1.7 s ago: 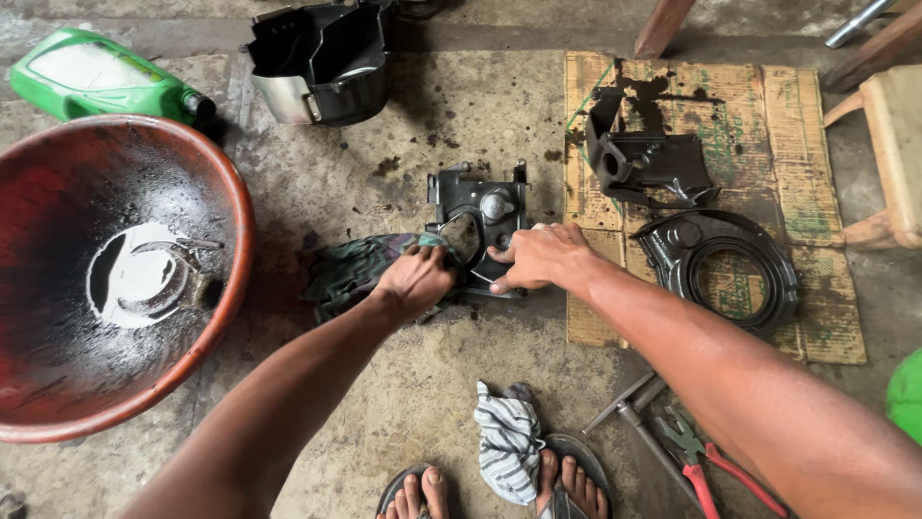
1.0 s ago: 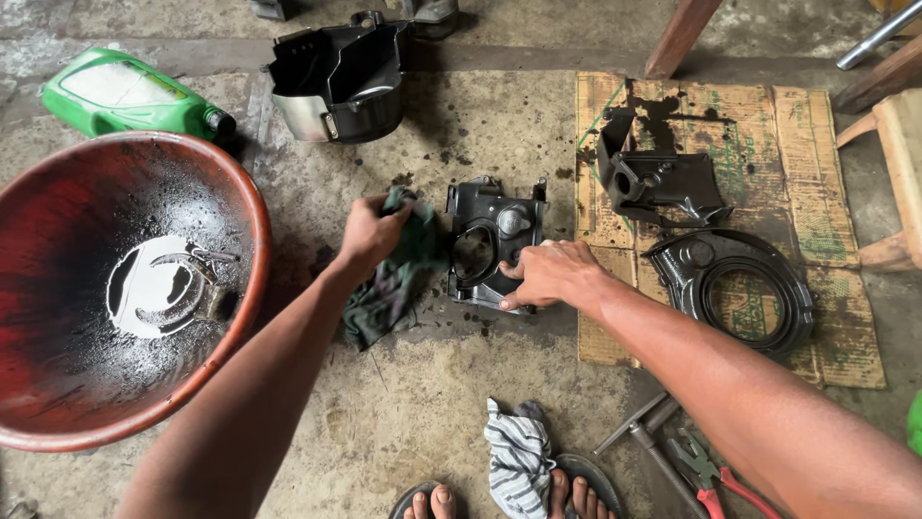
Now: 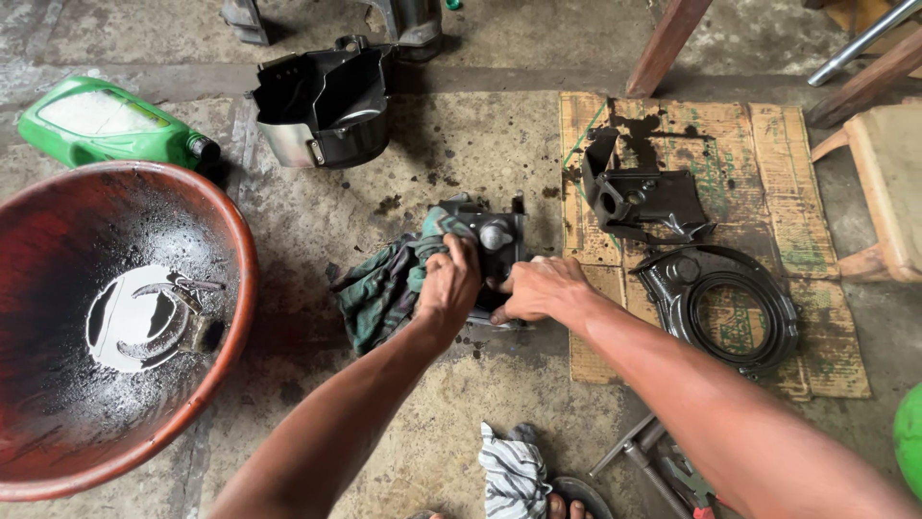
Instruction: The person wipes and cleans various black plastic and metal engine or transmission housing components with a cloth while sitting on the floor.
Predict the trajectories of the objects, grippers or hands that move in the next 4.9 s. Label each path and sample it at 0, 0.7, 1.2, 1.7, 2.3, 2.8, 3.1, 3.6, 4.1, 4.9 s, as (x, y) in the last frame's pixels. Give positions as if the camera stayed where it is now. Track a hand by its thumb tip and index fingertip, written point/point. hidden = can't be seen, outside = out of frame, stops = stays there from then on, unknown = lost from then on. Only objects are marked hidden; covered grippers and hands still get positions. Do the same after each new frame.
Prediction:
green cloth rag: (392, 281) (394, 310) (412, 269) (437, 273) (417, 265) (414, 277) (424, 286) (405, 281) (402, 285) (404, 292)
left hand: (458, 277)/(458, 236) (433, 272)/(447, 263) (498, 236)/(502, 218) (450, 232)/(454, 223) (487, 237)/(495, 219) (409, 216)/(416, 203) (439, 290)/(432, 311) (433, 306)/(425, 307) (437, 315)/(415, 307) (424, 333)/(419, 336)
right hand: (488, 321)/(505, 294) (491, 327)/(490, 292) (489, 324)/(532, 306) (490, 322)/(505, 289) (491, 325)/(503, 295) (494, 320)/(493, 287) stops

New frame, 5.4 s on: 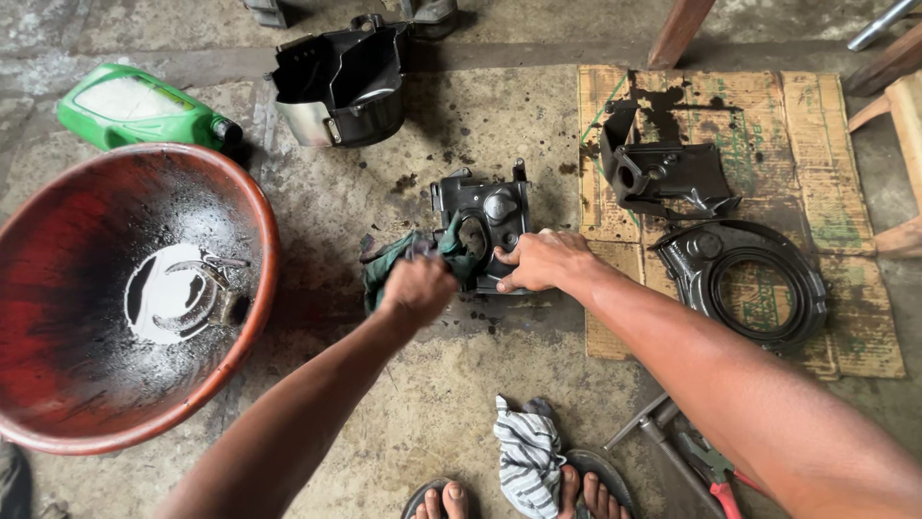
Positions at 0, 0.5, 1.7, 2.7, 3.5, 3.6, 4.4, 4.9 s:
green cloth rag: (415, 254) (421, 264) (354, 254) (380, 251) (385, 257) (401, 256) (382, 253) (375, 246)
flat black plastic cover with oval hole: (486, 228) (487, 230) (481, 230) (482, 230) (476, 221) (478, 224) (479, 221) (475, 57)
left hand: (431, 300)/(426, 294) (430, 311)/(449, 290) (325, 144)/(310, 151) (451, 214)/(429, 193) (397, 168)/(396, 173) (435, 155)/(447, 161) (375, 182)/(369, 199) (366, 152)/(359, 167)
right hand: (497, 292)/(496, 260) (499, 291)/(498, 259) (499, 289)/(495, 256) (491, 284)/(492, 254) (488, 278)/(497, 251) (497, 276)/(525, 258) (522, 289)/(507, 259) (521, 17)/(499, 26)

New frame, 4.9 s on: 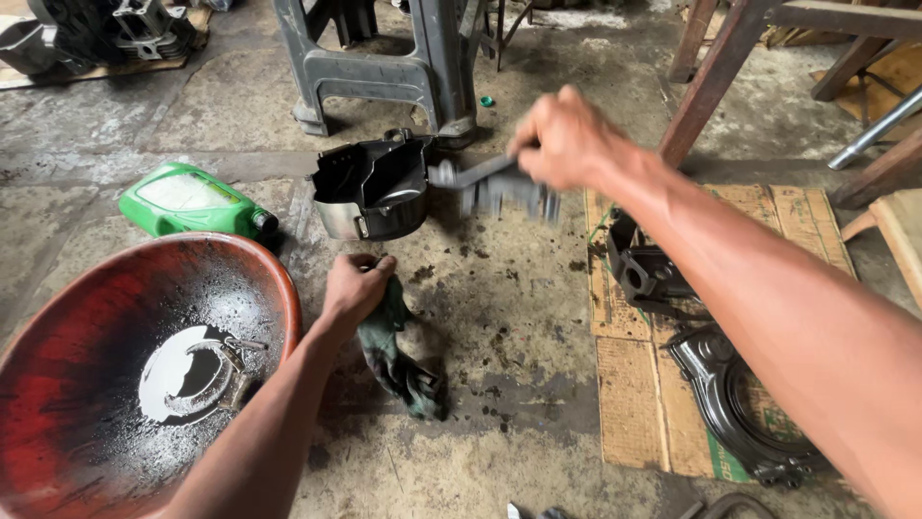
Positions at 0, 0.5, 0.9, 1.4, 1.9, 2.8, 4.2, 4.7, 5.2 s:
green cloth rag: (392, 349) (421, 338) (430, 333) (422, 332) (409, 331) (418, 305) (529, 304) (517, 348) (524, 326)
flat black plastic cover with oval hole: (497, 185) (400, 173) stops
boxy black plastic engine shroud: (644, 271) (644, 271) (704, 275) (613, 236) (497, 396) (497, 396) (497, 396) (501, 386) (503, 375)
left hand: (392, 260)/(384, 272) (436, 255)/(426, 271) (440, 243)/(436, 275) (425, 240)/(423, 266) (406, 229)/(403, 245) (405, 279)/(392, 281) (514, 284)/(492, 261) (498, 452)/(499, 327) (502, 445)/(498, 312)
right hand: (541, 160)/(521, 165) (497, 217)/(482, 225) (649, 273)/(656, 254) (633, 197)/(632, 207) (600, 302)/(596, 308) (441, 303)/(439, 278) (532, 272)/(521, 253) (501, 391)/(508, 346) (523, 368)/(523, 330)

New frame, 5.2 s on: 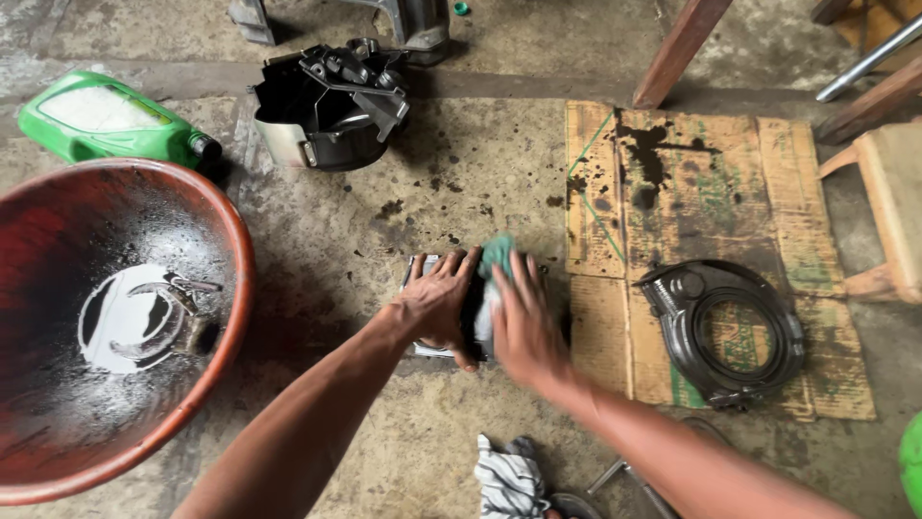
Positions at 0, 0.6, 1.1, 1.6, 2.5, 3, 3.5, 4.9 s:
green cloth rag: (498, 259) (545, 247) (500, 229) (516, 237) (508, 279) (494, 255) (492, 269) (488, 265)
boxy black plastic engine shroud: (475, 310) (482, 292) (479, 281) (475, 281) (479, 287) (465, 282) stops
left hand: (474, 377)/(471, 245) (475, 363)/(467, 239) (481, 348)/(451, 233) (478, 346)/(450, 232) (474, 352)/(448, 236) (474, 349)/(465, 248) (480, 343)/(457, 237) (483, 347)/(456, 237)
right hand: (496, 302)/(497, 263) (526, 283)/(543, 265) (516, 235)/(511, 233) (524, 254)/(517, 265) (503, 268)/(515, 250) (494, 295)/(489, 267) (482, 298)/(483, 292) (484, 292)/(493, 299)

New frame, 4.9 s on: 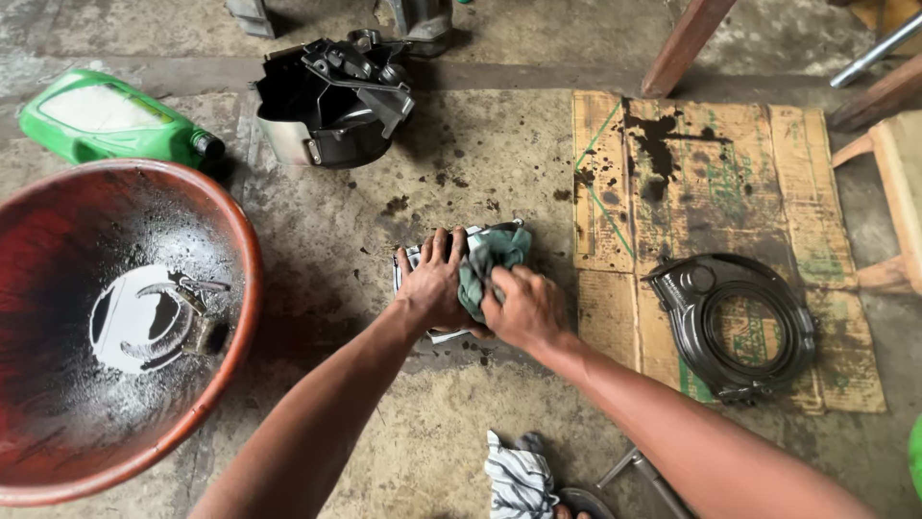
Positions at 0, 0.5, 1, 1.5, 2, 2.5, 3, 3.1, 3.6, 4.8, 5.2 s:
green cloth rag: (493, 259) (523, 243) (474, 244) (493, 268) (494, 246) (498, 250) (530, 317) (558, 291) (523, 276) (530, 283) (537, 265)
left hand: (487, 342)/(460, 229) (488, 347)/(457, 232) (486, 348)/(456, 245) (482, 345)/(457, 229) (489, 334)/(457, 232) (490, 331)/(445, 224) stops
right hand: (489, 287)/(498, 294) (537, 215)/(535, 237) (484, 210)/(497, 196) (501, 289)/(495, 253) (503, 244)/(519, 249) (505, 237)/(518, 235) (559, 319)/(540, 299) (580, 284)/(566, 258) (520, 257)/(531, 268) (565, 288)/(559, 288) (562, 251)/(572, 254)

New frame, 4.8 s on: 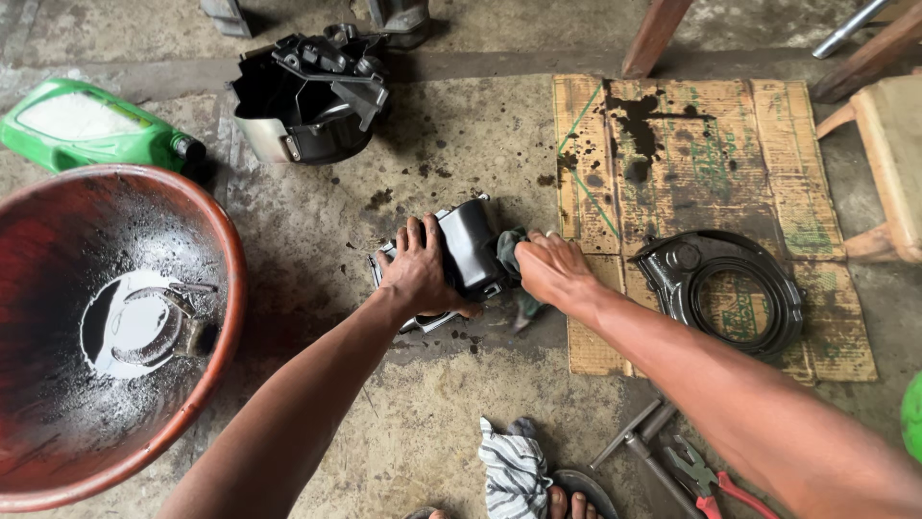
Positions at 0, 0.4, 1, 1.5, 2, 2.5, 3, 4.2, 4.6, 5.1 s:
green cloth rag: (514, 268) (520, 250) (533, 207) (507, 206) (475, 233) (452, 259) (461, 249) (506, 246) (500, 268) (509, 240)
boxy black plastic engine shroud: (452, 264) (452, 259) (477, 267) (481, 281) (464, 237) (472, 231) (470, 227) (474, 238) (478, 233) (471, 234)
left hand: (477, 319)/(425, 215) (473, 319)/(426, 217) (448, 303)/(482, 200) (486, 218)/(487, 195) (481, 287)/(411, 219) (485, 291)/(444, 225) (488, 298)/(441, 223) (488, 303)/(426, 222) (491, 300)/(410, 217) (485, 305)/(412, 219)
right hand: (549, 271)/(543, 272) (543, 234)/(553, 236) (544, 198)/(536, 161) (504, 184)/(500, 170) (471, 239)/(483, 200) (468, 277)/(450, 248) (494, 249)/(448, 244) (520, 248)/(507, 259) (520, 275)/(507, 279) (526, 248)/(511, 245)

